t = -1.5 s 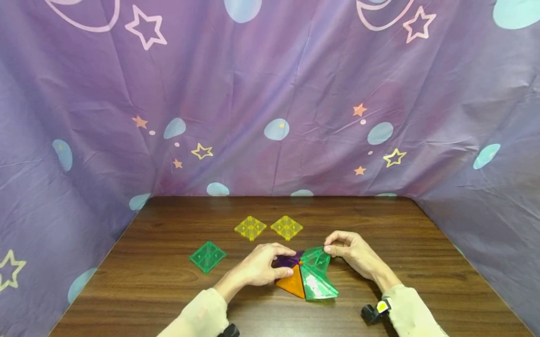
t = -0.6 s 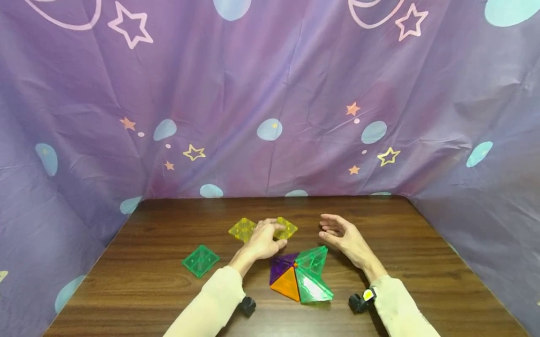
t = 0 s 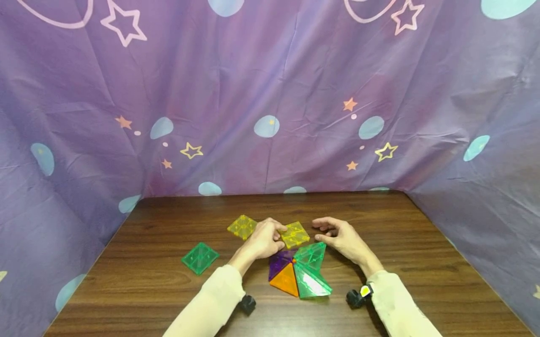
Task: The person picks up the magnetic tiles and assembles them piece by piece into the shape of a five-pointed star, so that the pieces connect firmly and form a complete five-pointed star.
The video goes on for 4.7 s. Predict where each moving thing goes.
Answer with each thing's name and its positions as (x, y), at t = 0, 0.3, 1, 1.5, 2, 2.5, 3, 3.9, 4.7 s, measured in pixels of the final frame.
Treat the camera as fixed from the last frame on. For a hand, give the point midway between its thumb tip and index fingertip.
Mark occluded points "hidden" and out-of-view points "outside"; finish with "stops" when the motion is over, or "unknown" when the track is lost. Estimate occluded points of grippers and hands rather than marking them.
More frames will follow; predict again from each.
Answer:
yellow diamond-shaped magnetic tile piece: (294, 235) (294, 235) (300, 234) (301, 236) (302, 235) (304, 235) (309, 245) (309, 254) (309, 255)
left hand: (292, 235) (292, 233) (298, 232) (296, 230) (293, 261) stops
right hand: (320, 228) (316, 231) (318, 228) (319, 227) (320, 227) (323, 225) (326, 232) (324, 239) (321, 242)

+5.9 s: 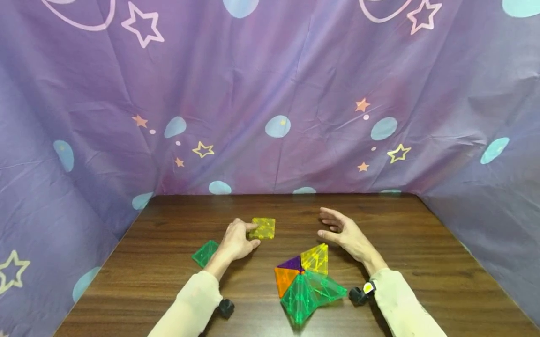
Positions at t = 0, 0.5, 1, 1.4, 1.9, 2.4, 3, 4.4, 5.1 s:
multicolored magnetic tile star assembly: (305, 284) (305, 284) (305, 284) (305, 284) (305, 284) (305, 284) (306, 282) (303, 268) (307, 256)
yellow diamond-shaped magnetic tile piece: (316, 259) (316, 259) (316, 259) (316, 259) (316, 259) (316, 259) (316, 259) (302, 244) (309, 235)
yellow diamond-shaped magnetic tile piece: (262, 228) (283, 230) (292, 235) (299, 236) (299, 236) (294, 234) (292, 236) (280, 257) (286, 243)
left hand: (268, 231) (281, 230) (290, 235) (295, 235) (298, 231) (290, 230) (289, 228) (279, 247) (281, 234)
right hand: (326, 219) (325, 222) (315, 229) (314, 233) (317, 233) (336, 239) (341, 275) (338, 257) (342, 250)

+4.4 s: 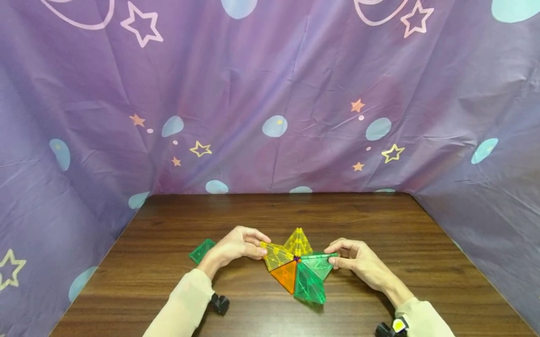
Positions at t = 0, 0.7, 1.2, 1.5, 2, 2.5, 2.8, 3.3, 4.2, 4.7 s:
multicolored magnetic tile star assembly: (300, 266) (303, 254) (303, 255) (304, 254) (307, 251) (311, 245) (314, 241) stops
yellow diamond-shaped magnetic tile piece: (299, 242) (305, 234) (306, 233) (306, 233) (308, 231) (314, 225) (320, 223) stops
yellow diamond-shaped magnetic tile piece: (277, 256) (283, 241) (282, 242) (282, 242) (285, 239) (291, 231) (296, 225) stops
green diamond-shaped magnetic tile piece: (203, 252) (203, 252) (203, 252) (203, 252) (205, 253) (222, 255) (233, 254) (250, 251) stops
left hand: (276, 245) (278, 233) (261, 226) (235, 230) (219, 249) (227, 250) (235, 249) (253, 248) stops
right hand: (334, 255) (337, 248) (337, 246) (338, 246) (340, 243) (345, 238) (348, 236) (351, 229) (268, 245) (268, 248)

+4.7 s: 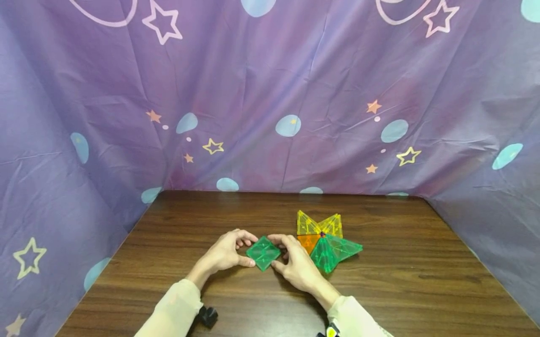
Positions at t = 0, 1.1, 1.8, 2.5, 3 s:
multicolored magnetic tile star assembly: (324, 242) (324, 242) (324, 242) (309, 247) (306, 248)
yellow diamond-shaped magnetic tile piece: (332, 226) (332, 226) (332, 226) (320, 232) (319, 235)
yellow diamond-shaped magnetic tile piece: (307, 224) (307, 224) (307, 224) (294, 226) (294, 227)
green diamond-shaped magnetic tile piece: (263, 253) (267, 248) (266, 246) (279, 246) (286, 249)
left hand: (264, 250) (263, 240) (262, 240) (273, 241) (278, 240)
right hand: (278, 248) (283, 237) (353, 202) (339, 226) (338, 227)

